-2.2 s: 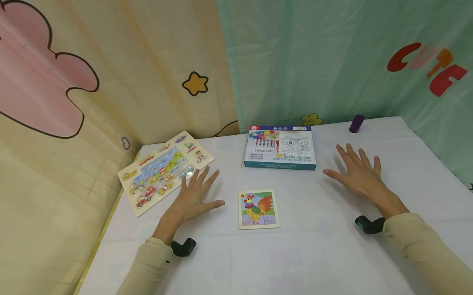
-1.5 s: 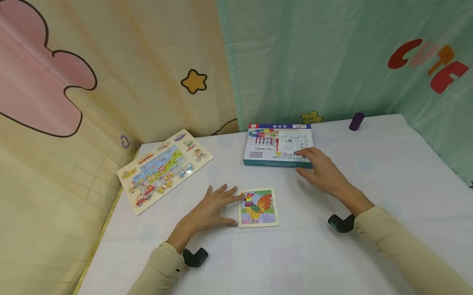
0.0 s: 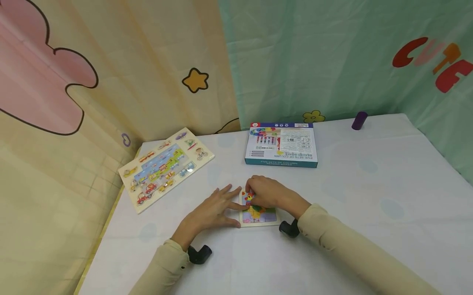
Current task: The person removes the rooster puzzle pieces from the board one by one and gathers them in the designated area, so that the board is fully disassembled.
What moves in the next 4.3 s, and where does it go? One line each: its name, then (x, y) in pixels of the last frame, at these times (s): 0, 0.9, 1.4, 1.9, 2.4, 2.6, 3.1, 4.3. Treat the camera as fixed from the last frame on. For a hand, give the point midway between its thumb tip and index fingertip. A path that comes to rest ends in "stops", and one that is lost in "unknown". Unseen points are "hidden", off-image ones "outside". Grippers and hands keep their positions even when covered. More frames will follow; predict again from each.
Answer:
rooster head corner puzzle piece: (248, 197) (247, 197) (248, 194) (276, 190) (292, 191) (291, 190) (291, 190) hidden
right hand: (247, 200) (246, 194) (248, 190) (277, 184) (294, 185) (293, 185) (292, 186) (252, 197)

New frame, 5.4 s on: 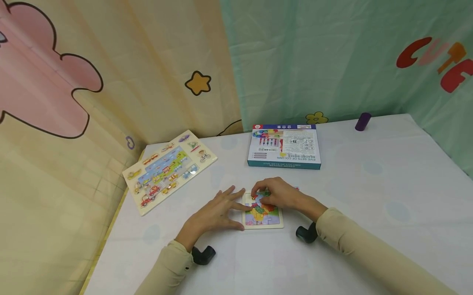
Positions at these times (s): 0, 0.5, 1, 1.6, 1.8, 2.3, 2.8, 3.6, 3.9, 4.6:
blue sky edge puzzle piece: (259, 197) (259, 197) (258, 194) (279, 189) (288, 191) (307, 190) (307, 191) hidden hidden (311, 192)
right hand: (254, 200) (254, 199) (255, 197) (277, 191) (286, 190) (307, 189) (307, 190) (298, 189) (277, 196) (265, 193)

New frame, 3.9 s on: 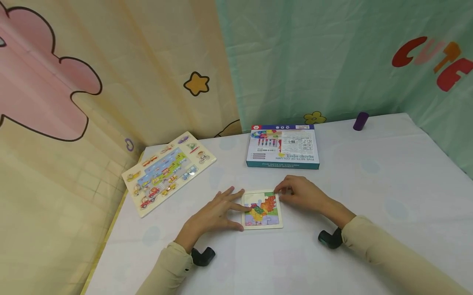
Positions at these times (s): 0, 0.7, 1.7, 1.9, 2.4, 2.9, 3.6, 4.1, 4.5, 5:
green and orange tail corner puzzle piece: (270, 197) hidden hidden (269, 197) (276, 201) (298, 195) (325, 191) stops
right hand: (276, 196) (264, 193) (265, 194) (264, 195) (273, 197) (297, 189) (322, 186) (322, 187) (323, 186) (308, 186)

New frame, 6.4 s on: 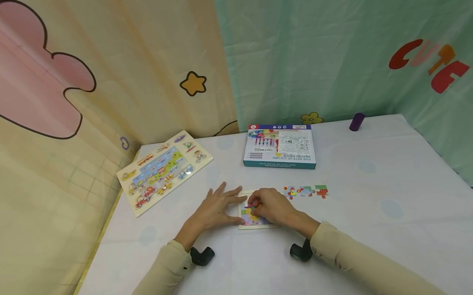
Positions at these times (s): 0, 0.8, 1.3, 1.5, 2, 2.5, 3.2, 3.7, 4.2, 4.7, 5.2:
rooster chest edge puzzle piece: (247, 211) (246, 209) (259, 205) (275, 205) (291, 204) (292, 205) (292, 205) hidden hidden hidden hidden
right hand: (248, 210) (247, 210) (264, 205) (277, 204) (292, 203) (294, 203) (294, 204) (274, 204) (260, 209) stops

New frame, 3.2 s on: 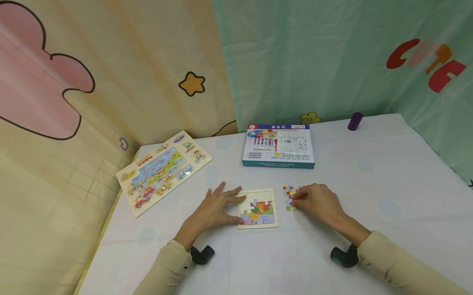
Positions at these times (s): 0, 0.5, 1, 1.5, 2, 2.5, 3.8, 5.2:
green rooster wing puzzle piece: (256, 210) (256, 210) (256, 210) (256, 209) (257, 209) (273, 206) (308, 206) hidden
right hand: (293, 204) (273, 204) (259, 209) (259, 209) (258, 207) (277, 200) (310, 201) (270, 208)

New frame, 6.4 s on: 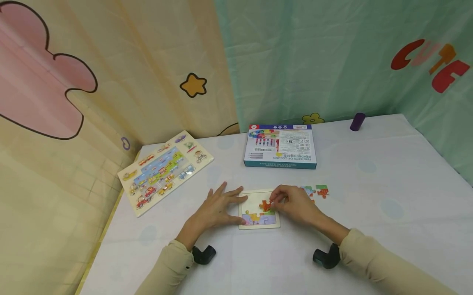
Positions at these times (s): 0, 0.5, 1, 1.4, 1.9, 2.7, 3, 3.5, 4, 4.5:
orange tail edge puzzle piece: (267, 206) (290, 204) (323, 201) (325, 205) stops
right hand: (272, 205) (295, 202) (327, 199) (329, 202) (330, 203) (327, 203) (318, 199) (263, 214) (251, 219) (250, 219)

